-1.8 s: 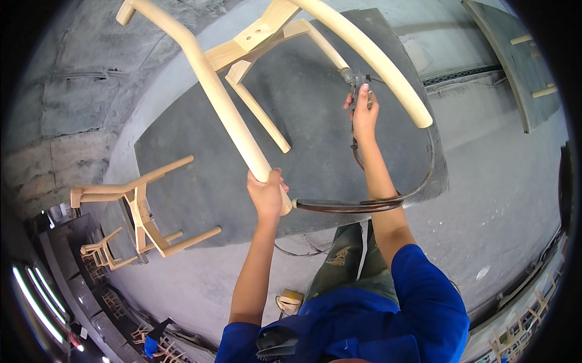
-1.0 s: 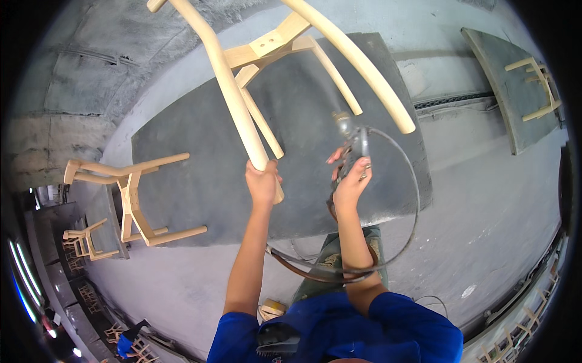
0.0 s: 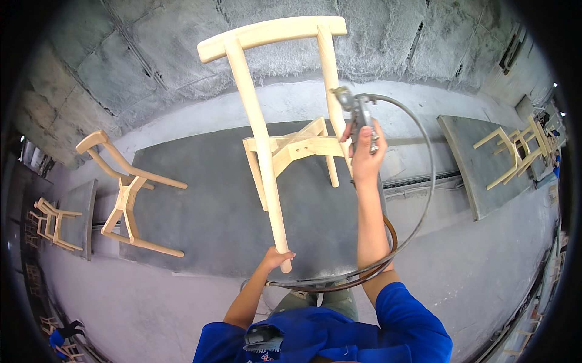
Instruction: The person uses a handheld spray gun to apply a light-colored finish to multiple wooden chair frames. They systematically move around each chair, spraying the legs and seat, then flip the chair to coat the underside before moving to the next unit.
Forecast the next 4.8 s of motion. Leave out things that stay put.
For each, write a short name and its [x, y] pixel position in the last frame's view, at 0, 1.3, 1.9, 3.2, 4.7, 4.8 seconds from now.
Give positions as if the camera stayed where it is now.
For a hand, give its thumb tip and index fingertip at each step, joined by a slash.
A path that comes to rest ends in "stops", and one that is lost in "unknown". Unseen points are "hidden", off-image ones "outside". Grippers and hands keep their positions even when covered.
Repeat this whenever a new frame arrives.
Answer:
light wooden chair frame: [293, 145] [331, 180] stops
metal spray gun: [357, 112] [465, 275] [466, 283] [370, 292] [439, 330] [467, 323]
grey and brown spray hoses: [336, 281] [392, 356] outside outside outside outside
left hand: [293, 253]/[290, 255] [294, 224]/[287, 210] [268, 338]/[262, 327] [270, 350]/[270, 343] [277, 324]/[280, 319] [270, 325]/[281, 318]
right hand: [365, 125]/[353, 118] [490, 280]/[459, 267] [486, 282]/[458, 275] [390, 291]/[367, 286] [445, 335]/[436, 315] [479, 325]/[461, 320]

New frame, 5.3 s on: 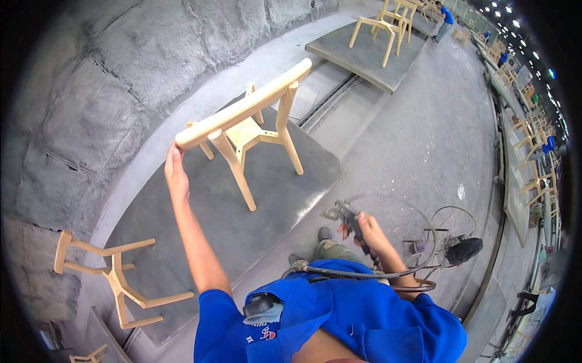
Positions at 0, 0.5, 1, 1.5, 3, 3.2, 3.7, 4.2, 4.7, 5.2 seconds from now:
light wooden chair frame: [244, 133] [249, 171] [244, 145] [244, 145] [244, 145] [244, 145] [244, 145] [244, 145] [244, 145] [248, 167]
metal spray gun: [348, 220] [384, 166] [380, 125] [346, 138] [316, 151] [305, 172] [301, 215] [262, 187] [287, 207] [340, 199]
grey and brown spray hoses: [364, 276] [386, 240] [412, 200] [372, 223] [342, 252] [346, 244] [331, 258] [308, 233] [314, 258] [362, 259]
left hand: [175, 149]/[179, 141] [304, 188]/[283, 184] [309, 198]/[301, 190] [311, 244]/[315, 250] [275, 250]/[283, 254] [288, 250]/[294, 253] [285, 261]/[289, 263] [287, 255]/[290, 256] [250, 220]/[249, 218] [265, 215]/[272, 224]
right hand: [359, 209]/[343, 219] [393, 170]/[382, 160] [403, 131]/[376, 117] [357, 126]/[344, 137] [318, 151]/[317, 146] [308, 171]/[301, 167] [302, 205]/[300, 215] [271, 178]/[260, 186] [289, 197]/[286, 207] [339, 200]/[336, 203]

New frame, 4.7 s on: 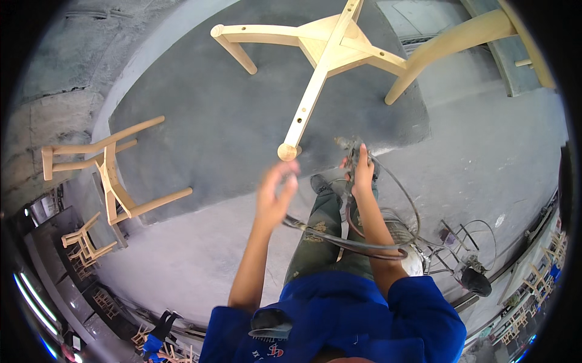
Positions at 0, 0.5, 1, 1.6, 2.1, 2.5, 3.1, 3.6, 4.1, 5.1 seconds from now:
light wooden chair frame: [335, 44] [331, 81] [371, 87] [340, 53] stops
metal spray gun: [353, 154] [423, 197] [474, 204] [463, 171] [402, 166] [452, 202] [426, 206] [378, 191] [309, 200] [285, 117]
grey and brown spray hoses: [350, 245] [395, 285] [438, 288] [437, 244] [407, 248] [385, 319] [416, 301] [385, 278] [334, 288] [309, 322]
left hand: [297, 180]/[296, 167] [320, 162]/[323, 171] [408, 138]/[411, 149] [382, 202]/[370, 215] [344, 262]/[337, 257] [325, 277]/[319, 266] [361, 294]/[350, 281] [337, 299]/[325, 293] [259, 304]/[255, 296] [243, 295]/[237, 282]
right hand: [364, 145]/[351, 152] [423, 199]/[414, 194] [485, 208]/[468, 201] [475, 165]/[459, 170] [403, 171]/[408, 168] [443, 209]/[449, 206] [418, 213]/[413, 212] [375, 183]/[371, 190] [307, 207]/[317, 201] [281, 134]/[295, 118]

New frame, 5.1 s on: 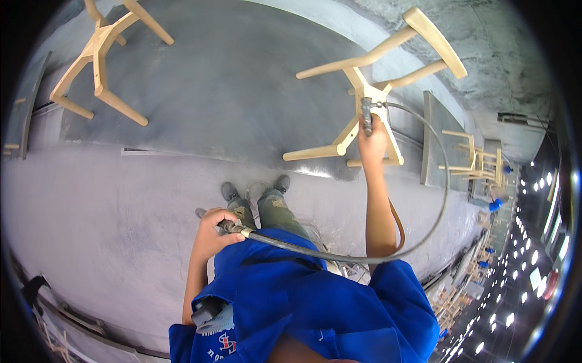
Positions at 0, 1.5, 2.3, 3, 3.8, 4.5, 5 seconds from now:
light wooden chair frame: [371, 100] [371, 100] [370, 103] [383, 96] [374, 68] [355, 51] [377, 80]
metal spray gun: [367, 113] [448, 117] [383, 219] [380, 186] [385, 158] [353, 182] [380, 208]
grey and brown spray hoses: [336, 257] [397, 249] [361, 246] [354, 225] [364, 210] [335, 212] [355, 231]
left hand: [245, 238]/[234, 224] [311, 224]/[305, 211] [338, 141]/[323, 130] [364, 120]/[340, 112] [369, 75]/[359, 49] [349, 43]/[340, 32] [368, 133]/[371, 117]
right hand: [360, 118]/[368, 116] [441, 126]/[449, 120] [394, 220]/[375, 219] [389, 184]/[374, 186] [398, 158]/[380, 154] [367, 180]/[349, 177] [393, 210]/[376, 206]

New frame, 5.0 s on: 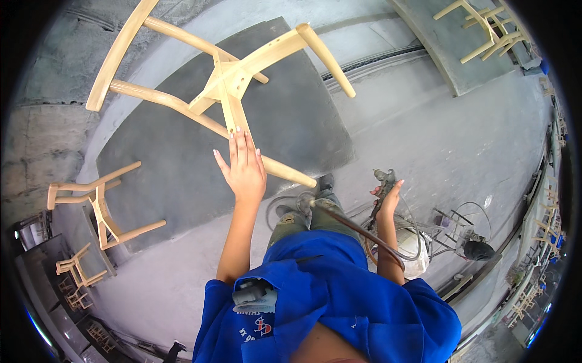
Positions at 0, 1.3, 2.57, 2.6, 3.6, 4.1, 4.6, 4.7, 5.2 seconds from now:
light wooden chair frame: [227, 82] [239, 98] [223, 90] stops
metal spray gun: [385, 185] [394, 173] [278, 106] [272, 98] hidden outside outside outside [322, 4]
grey and brown spray hoses: [359, 231] [386, 221] [364, 222] [358, 226] [144, 253] [233, 222] [287, 222] [312, 203] [393, 131]
left hand: [255, 151]/[245, 132] [264, 173]/[239, 168] [279, 247]/[266, 239] [274, 247]/[262, 238] [166, 247]/[184, 232] [192, 239]/[199, 229] [232, 237]/[228, 231] [245, 232]/[240, 226] [329, 187]/[320, 190]
right hand: [402, 180]/[381, 183] [410, 164]/[391, 175] [285, 107]/[289, 109] [275, 105]/[281, 99] unknown

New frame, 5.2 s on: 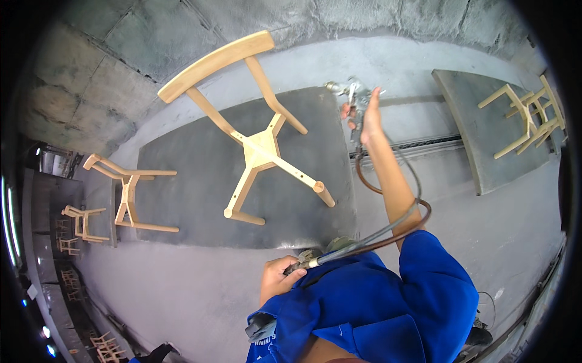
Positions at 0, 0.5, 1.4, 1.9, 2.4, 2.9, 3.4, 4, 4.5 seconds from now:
metal spray gun: [356, 100] [360, 149] [385, 197] [413, 239] [431, 298] [472, 308] [501, 294] [528, 267] [541, 274]
grey and brown spray hoses: [373, 241] [375, 244] [401, 255] [410, 291] [408, 323] [459, 332] [492, 311] [527, 265] [532, 271]
left hand: [303, 269]/[297, 268] [312, 273]/[312, 280] [356, 266]/[350, 267] [371, 280]/[365, 277] [408, 284]/[403, 282] [477, 296]/[473, 294] [508, 272]/[505, 273] [539, 230]/[539, 229] unknown
right hand: [379, 89]/[351, 100] [366, 138]/[358, 151] [393, 183]/[383, 199] [435, 231]/[407, 236] [435, 292]/[428, 292] [475, 306]/[470, 304] [505, 292]/[502, 289] [531, 270]/[527, 263] [544, 280]/[541, 274]

